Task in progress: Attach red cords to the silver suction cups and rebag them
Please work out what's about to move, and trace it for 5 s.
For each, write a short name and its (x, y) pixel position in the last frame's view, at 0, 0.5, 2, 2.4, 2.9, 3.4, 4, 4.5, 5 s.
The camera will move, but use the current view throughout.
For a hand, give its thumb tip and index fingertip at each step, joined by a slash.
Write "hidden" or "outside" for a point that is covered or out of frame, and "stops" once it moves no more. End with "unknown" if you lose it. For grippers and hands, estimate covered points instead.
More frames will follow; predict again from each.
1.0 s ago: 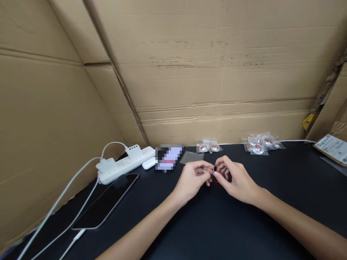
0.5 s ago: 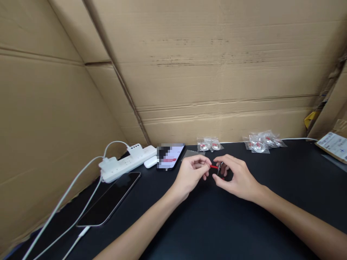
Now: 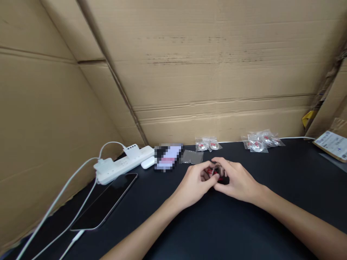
silver suction cup: (215, 171) (204, 171) hidden (216, 174) hidden hidden hidden hidden (203, 173)
silver suction cup: hidden (221, 164) (206, 165) (214, 166) (216, 167) (214, 170) (213, 165) (217, 173) (222, 159)
red cord loop: (220, 179) (216, 179) (217, 167) (215, 169) (221, 166) (219, 169) (216, 164) (216, 175) (222, 159)
left hand: (219, 175)/(221, 174) (205, 166)/(207, 169) (210, 162)/(211, 166) (217, 166)/(222, 166) (216, 164)/(224, 166) (218, 169)/(223, 167) (216, 167)/(214, 171) (215, 167)/(212, 170) (204, 171)/(203, 170)
right hand: (216, 182)/(211, 163) (218, 179)/(219, 180) (216, 168)/(215, 170) (219, 168)/(214, 170) (221, 167)/(218, 170) (219, 169)/(217, 174) (212, 177)/(210, 160) (213, 181)/(213, 171) (222, 157)/(220, 159)

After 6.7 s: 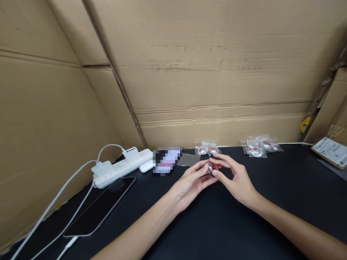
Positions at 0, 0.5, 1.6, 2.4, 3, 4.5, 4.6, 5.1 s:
silver suction cup: (210, 168) (211, 173) (206, 188) (206, 198) (206, 194) (215, 173) (215, 171) (222, 159)
silver suction cup: (212, 167) (212, 173) (207, 187) (207, 197) (207, 193) (215, 172) (214, 170) (222, 159)
red cord loop: (216, 167) (214, 170) (213, 185) (213, 197) (212, 192) (218, 174) (217, 173) (225, 161)
clear plastic bag: (189, 160) (189, 160) (189, 160) (189, 160) (189, 160) (200, 171) (201, 169) (208, 161)
left hand: (210, 165)/(213, 160) (212, 169)/(213, 163) (216, 174)/(216, 187) (219, 188)/(215, 199) (218, 181)/(215, 200) (200, 172)/(192, 169) (200, 172)/(196, 168) (207, 165)/(204, 163)
right hand: (214, 171)/(212, 156) (214, 172)/(216, 174) (217, 183)/(216, 183) (216, 201)/(208, 204) (215, 191)/(216, 191) (220, 175)/(220, 175) (221, 174)/(221, 174) (226, 161)/(228, 163)

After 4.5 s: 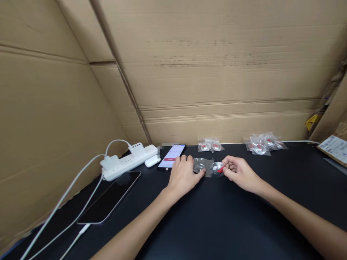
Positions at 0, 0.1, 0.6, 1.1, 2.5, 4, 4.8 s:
silver suction cup: (217, 169) (217, 167) (224, 156) (223, 157) (207, 160) (217, 183) (219, 186)
silver suction cup: (217, 168) (217, 166) (224, 156) (223, 157) (207, 160) (217, 183) (219, 186)
red cord loop: (221, 170) (220, 169) (228, 158) (227, 158) (212, 160) (218, 180) (220, 183)
clear plastic bag: (202, 167) (203, 165) (210, 157) (216, 159) (204, 161) (215, 179) (218, 182)
left hand: (202, 168)/(195, 165) (202, 168)/(199, 164) (209, 160)/(207, 159) (214, 163)/(215, 159) (214, 161)/(215, 157) (212, 165)/(211, 162) (216, 168)/(216, 164)
right hand: (222, 171)/(222, 171) (223, 170)/(223, 170) (229, 158)/(230, 159) (228, 159)/(229, 159) (217, 166)/(212, 159) (222, 164)/(220, 163) (217, 170)/(219, 174)

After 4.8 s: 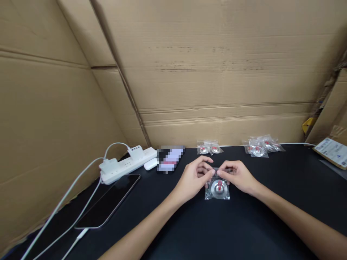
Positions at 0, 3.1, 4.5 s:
silver suction cup: (219, 188) (214, 180) (266, 140)
silver suction cup: (219, 188) (214, 180) (266, 140)
red cord loop: (220, 186) (214, 177) hidden
clear plastic bag: (217, 184) (215, 175) (265, 138)
left hand: (216, 171)/(215, 167) (212, 168)/(208, 170) (211, 164)/(211, 170)

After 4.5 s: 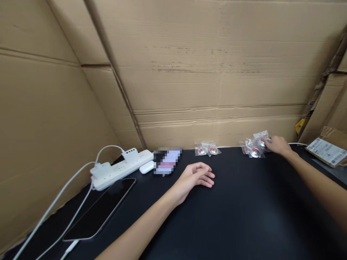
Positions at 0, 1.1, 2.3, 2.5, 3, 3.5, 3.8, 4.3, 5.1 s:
clear plastic bag: (214, 149) (211, 166) (219, 167) (220, 171) (211, 168) (197, 168) stops
silver suction cup: (213, 150) (212, 170) (212, 167) (215, 171) (223, 166) (221, 172) (220, 179) (216, 172) (219, 179)
silver suction cup: (213, 150) (212, 170) (211, 167) (215, 171) (223, 166) (221, 172) (222, 179) (233, 171) hidden
red cord loop: hidden hidden (217, 167) (219, 171) (226, 164) (224, 169) (220, 173) (215, 173) (222, 178)
red cord loop: hidden hidden (217, 167) (220, 171) (226, 164) (225, 169) (221, 173) (234, 172) hidden
left hand: (212, 166)/(212, 172) (210, 175)/(209, 167) (215, 168)/(209, 163) (218, 173)/(211, 166) (203, 162)/(199, 159) (216, 176)/(217, 160) (219, 183)/(222, 173) (217, 172)/(212, 186) (219, 176)/(214, 190)
right hand: (263, 140)/(268, 142) (216, 179)/(208, 173) (224, 169)/(222, 171) (222, 172)/(219, 175) (227, 164)/(226, 168) (224, 167)/(225, 173) (222, 169)/(224, 178) (233, 163)/(235, 169) (224, 176)/(224, 179)

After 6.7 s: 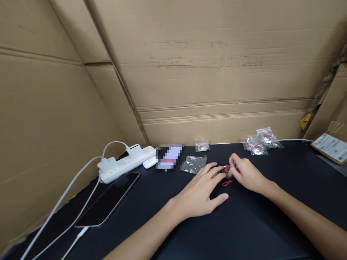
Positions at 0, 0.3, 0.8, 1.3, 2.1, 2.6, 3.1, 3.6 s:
silver suction cup: (214, 173) (214, 172) (215, 174) (214, 175) (210, 169) (210, 167) (212, 165) (216, 167)
red cord loop: (227, 183) (227, 183) (227, 183) (227, 183) (227, 183) (223, 193) (225, 181) (227, 169)
red cord loop: (227, 169) (229, 164) (227, 183) (228, 188) stops
left hand: (227, 197)/(232, 176) (225, 192)/(229, 173) (214, 176)/(220, 170) (212, 173)/(220, 168) (214, 169)/(212, 168) (212, 161)/(211, 167) (215, 164)/(215, 164) (219, 169)/(221, 165)
right hand: (231, 166)/(232, 168) (233, 162)/(233, 166) (231, 181)/(229, 183) (228, 170)/(227, 169) (233, 165)/(233, 164) (219, 199)/(222, 199) (223, 168)/(224, 173) (221, 170)/(221, 169)

